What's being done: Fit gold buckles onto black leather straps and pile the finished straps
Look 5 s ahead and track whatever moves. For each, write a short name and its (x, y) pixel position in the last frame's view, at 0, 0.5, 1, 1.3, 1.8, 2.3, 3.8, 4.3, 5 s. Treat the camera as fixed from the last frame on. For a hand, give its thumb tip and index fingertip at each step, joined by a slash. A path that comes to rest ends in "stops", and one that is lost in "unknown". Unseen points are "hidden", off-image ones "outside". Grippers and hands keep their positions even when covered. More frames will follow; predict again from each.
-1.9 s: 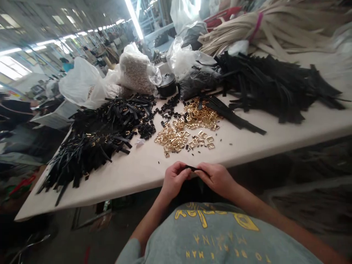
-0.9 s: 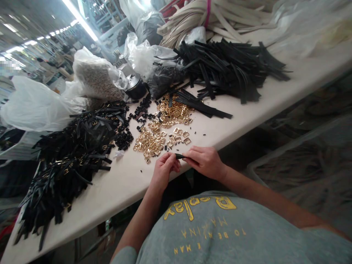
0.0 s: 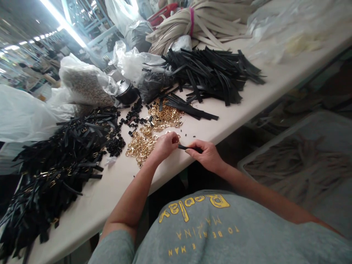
black leather strap: (187, 148) (172, 149) (169, 150) (172, 152) (172, 157) (170, 157) (166, 163) stops
gold buckle: (177, 139) (169, 146) (165, 149) (167, 152) (170, 158) (170, 158) (168, 164) (166, 164) (165, 161)
left hand: (177, 144)/(178, 143) (166, 143)/(167, 144) (163, 152)/(162, 152) (164, 151)/(162, 149) (168, 157)/(167, 155) (171, 162)/(167, 157) (167, 165)/(165, 162) (165, 164)/(163, 162) (165, 162)/(162, 158)
right hand: (187, 150)/(187, 152) (171, 153)/(177, 156) (167, 151)/(173, 155) (168, 153)/(169, 153) (169, 159)/(170, 161) (168, 157)/(174, 159) (168, 167)/(171, 172) (170, 167)/(169, 169) (173, 164)/(173, 167)

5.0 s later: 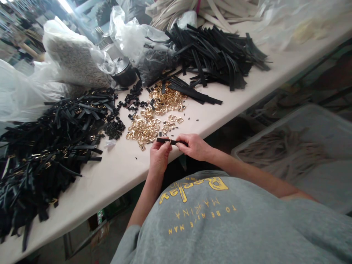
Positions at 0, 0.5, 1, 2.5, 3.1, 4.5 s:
black leather strap: (173, 142) (172, 140) (171, 138) (169, 129) (161, 113) (156, 120)
gold buckle: (170, 142) (172, 141) (173, 138) (167, 136) (167, 130) (163, 131)
left hand: (170, 142)/(166, 139) (171, 140)/(169, 138) (171, 140)/(165, 139) (165, 138)/(165, 139) (157, 138)/(159, 139) (157, 132)/(156, 135)
right hand: (177, 145)/(177, 148) (176, 143)/(175, 145) (174, 142)/(175, 147) (166, 143)/(168, 141) (165, 132)/(166, 134) (164, 133)/(166, 136)

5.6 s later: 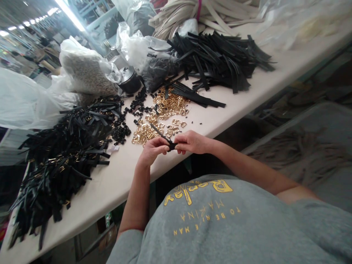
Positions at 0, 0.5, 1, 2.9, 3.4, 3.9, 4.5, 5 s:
black leather strap: (165, 139) (163, 133) (159, 138) (43, 168) hidden hidden hidden hidden
black leather strap: hidden hidden hidden hidden hidden (191, 97) (182, 102) (171, 151)
left hand: (170, 148)/(167, 146) (172, 145)/(170, 141) (171, 145)/(167, 139) (36, 164)/(48, 165) (89, 154)/(86, 153) (154, 150)/(154, 146) (160, 148)/(159, 143) (157, 147)/(154, 139)
right hand: (176, 148)/(178, 150) (173, 144)/(172, 146) (172, 145)/(174, 147) unknown

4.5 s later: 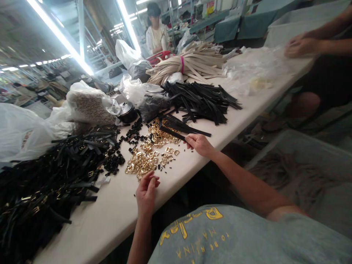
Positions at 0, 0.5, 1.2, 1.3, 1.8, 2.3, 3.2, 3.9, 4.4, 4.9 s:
black leather strap: (174, 133) (166, 181) (165, 179) (175, 174) (181, 165) (181, 175) (176, 182) (173, 189) (173, 186) (173, 186)
left hand: (155, 178)/(153, 172) (151, 177)/(148, 169) (143, 181)/(153, 175) (153, 183)/(160, 181) (178, 190)/(176, 187) (171, 188)/(172, 186) (171, 186)/(171, 181) (166, 186)/(165, 183) (162, 185)/(160, 176) (163, 184)/(160, 175)
right hand: (184, 138)/(185, 145) (174, 180)/(180, 185) (169, 189)/(170, 192) (173, 184)/(170, 182) (176, 169)/(174, 166) (175, 187)/(172, 183) (175, 185)/(174, 186) (176, 188)/(180, 192) (175, 181)/(172, 185) (170, 190)/(167, 186)

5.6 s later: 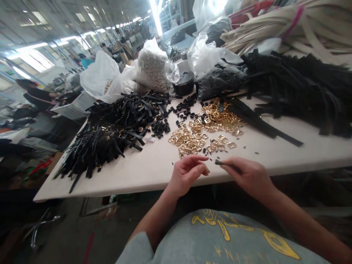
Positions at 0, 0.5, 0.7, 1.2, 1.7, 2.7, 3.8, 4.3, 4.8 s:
black leather strap: (225, 164) (237, 155) (235, 156) (234, 156) (235, 158) (223, 173) (218, 176) (211, 178) (212, 177)
small black keeper loop: hidden hidden hidden (179, 124) (195, 145) (217, 171) (214, 174) (208, 177) (209, 177)
left hand: (205, 167)/(207, 160) (194, 187)/(193, 176) (182, 123)/(179, 127) (177, 123)/(179, 122) (196, 144)/(190, 144) (217, 173)/(213, 170) (216, 177)/(213, 173) (208, 177)/(205, 176) (207, 175)/(203, 174)
right hand: (223, 166)/(221, 166) (234, 156)/(230, 154) (234, 156)/(229, 155) (233, 157)/(230, 156) (230, 158)/(227, 156) (223, 175)/(219, 175) (220, 172)/(211, 162) (212, 180)/(212, 184) (214, 181)/(215, 188)

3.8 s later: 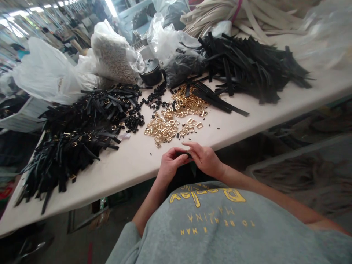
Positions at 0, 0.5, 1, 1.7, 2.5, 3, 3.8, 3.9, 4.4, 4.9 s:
black leather strap: (188, 154) (184, 157) (185, 157) (182, 154) (182, 154) (183, 153) (188, 145) (188, 146) (191, 145) (190, 143)
gold buckle: hidden hidden hidden (158, 145) (164, 144) (170, 143) (179, 140) (180, 141) (183, 142) (191, 144)
left hand: (187, 155)/(185, 153) (181, 157)/(179, 158) (180, 156)/(178, 156) (160, 146)/(158, 146) (164, 141)/(161, 141) (168, 139)/(166, 141) (180, 142)/(177, 138) (181, 141)/(177, 138) (183, 142)/(179, 140) (193, 148)/(190, 143)
right hand: (189, 150)/(182, 144) (185, 159)/(185, 163) (186, 159)/(188, 165) (186, 155)/(190, 162) (187, 156)/(189, 162) (188, 156)/(191, 161) (193, 149)/(189, 148) stops

